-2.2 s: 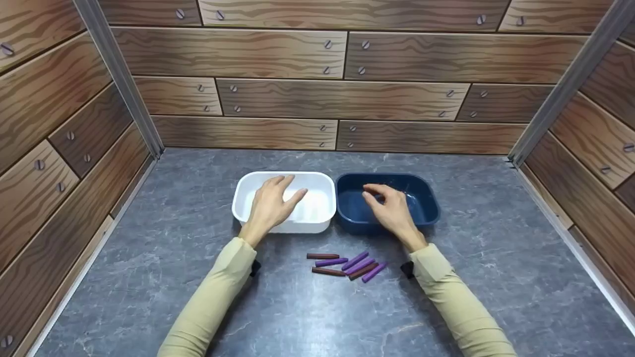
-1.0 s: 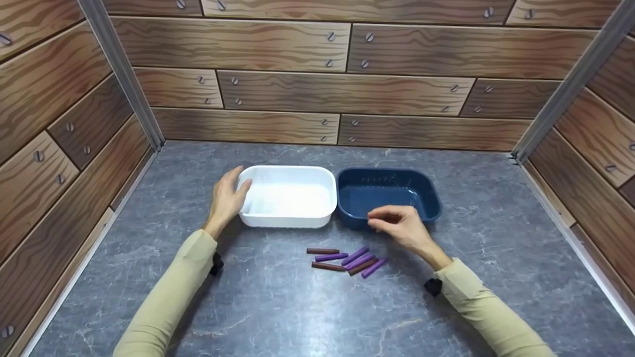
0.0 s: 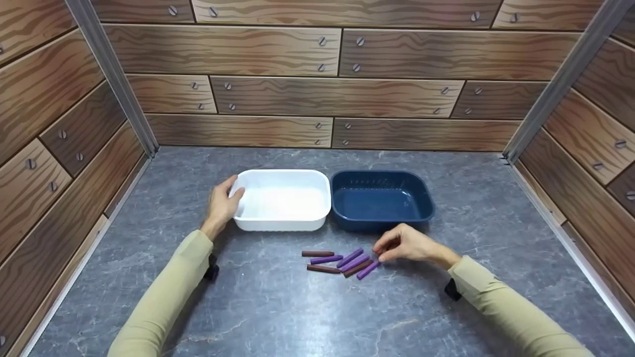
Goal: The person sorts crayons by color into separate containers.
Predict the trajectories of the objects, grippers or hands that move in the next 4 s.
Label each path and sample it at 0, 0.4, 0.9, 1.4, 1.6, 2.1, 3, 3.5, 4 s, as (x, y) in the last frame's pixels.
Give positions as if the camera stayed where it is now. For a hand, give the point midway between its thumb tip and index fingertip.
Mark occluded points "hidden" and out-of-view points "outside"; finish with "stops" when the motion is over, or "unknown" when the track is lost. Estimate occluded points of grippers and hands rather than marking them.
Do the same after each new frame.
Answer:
purple crayon: (369, 269) (369, 269) (368, 269) (367, 259) (365, 252) (357, 242) (313, 212) (292, 199) (280, 199)
right hand: (384, 259) (384, 265) (383, 266) (384, 258) (382, 254) (375, 245) (333, 219) (313, 207) (300, 205)

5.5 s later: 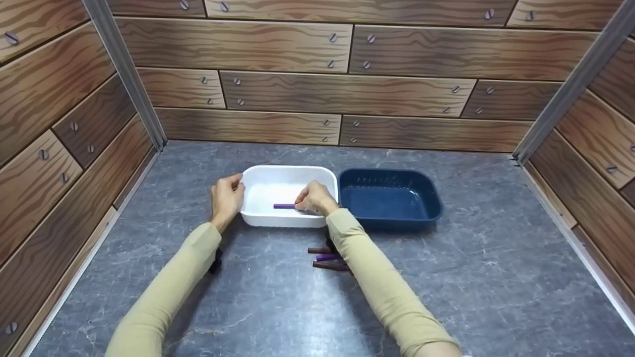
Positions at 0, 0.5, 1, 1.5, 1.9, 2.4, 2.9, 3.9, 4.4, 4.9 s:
right hand: (307, 211) (307, 210) (307, 211) (308, 211) (307, 208) (304, 199) (310, 194) (352, 213) (368, 238) (372, 251)

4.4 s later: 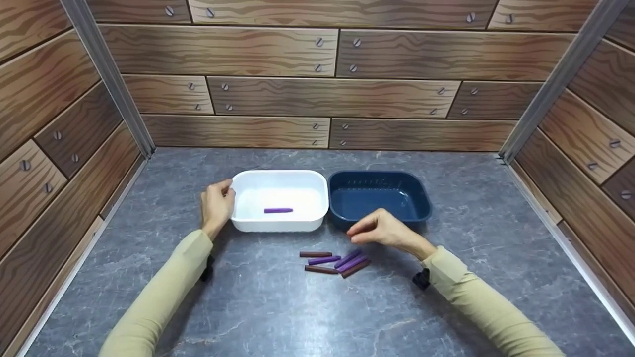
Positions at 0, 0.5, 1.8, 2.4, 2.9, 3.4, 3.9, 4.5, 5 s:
purple crayon: (347, 259) (347, 259) (343, 249) (327, 238) (314, 218) (299, 199) (289, 190) (281, 188) (276, 196)
right hand: (359, 240) (364, 253) (360, 246) (346, 236) (334, 219) (321, 202) (310, 194) (301, 192) (296, 198)

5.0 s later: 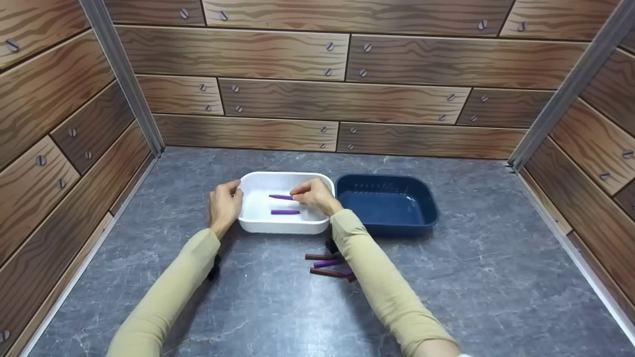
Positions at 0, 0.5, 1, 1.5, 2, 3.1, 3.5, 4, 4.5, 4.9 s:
right hand: (303, 201) (302, 206) (303, 208) (302, 206) (299, 200) (324, 213) (337, 221) (353, 233) (361, 248) (370, 262)

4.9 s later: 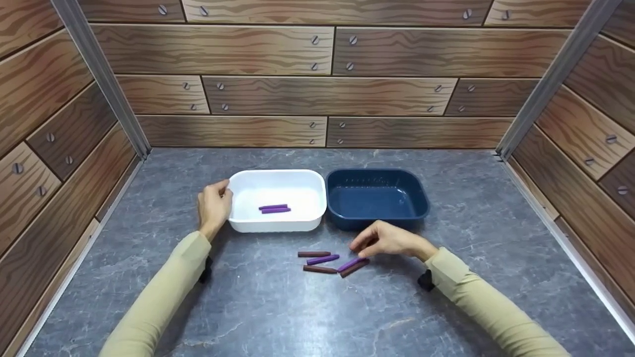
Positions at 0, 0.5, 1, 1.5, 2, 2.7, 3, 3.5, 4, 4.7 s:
purple crayon: (350, 264) (351, 262) (352, 262) (350, 256) (344, 251) (333, 245) (330, 238) (319, 231) (303, 214) (288, 197)
right hand: (363, 256) (366, 259) (368, 259) (367, 254) (362, 250) (352, 244) (350, 239) (339, 233) (326, 217) (310, 202)

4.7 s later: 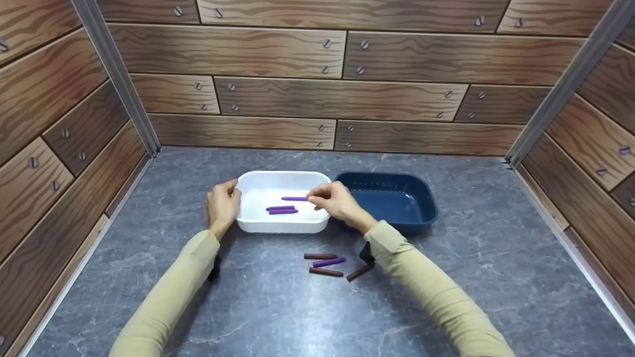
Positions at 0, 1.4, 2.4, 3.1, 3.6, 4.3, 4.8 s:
purple crayon: (296, 198) (284, 193) (282, 204) stops
right hand: (317, 204) (304, 201) (301, 207) (300, 201) (301, 202) (315, 206) (328, 215)

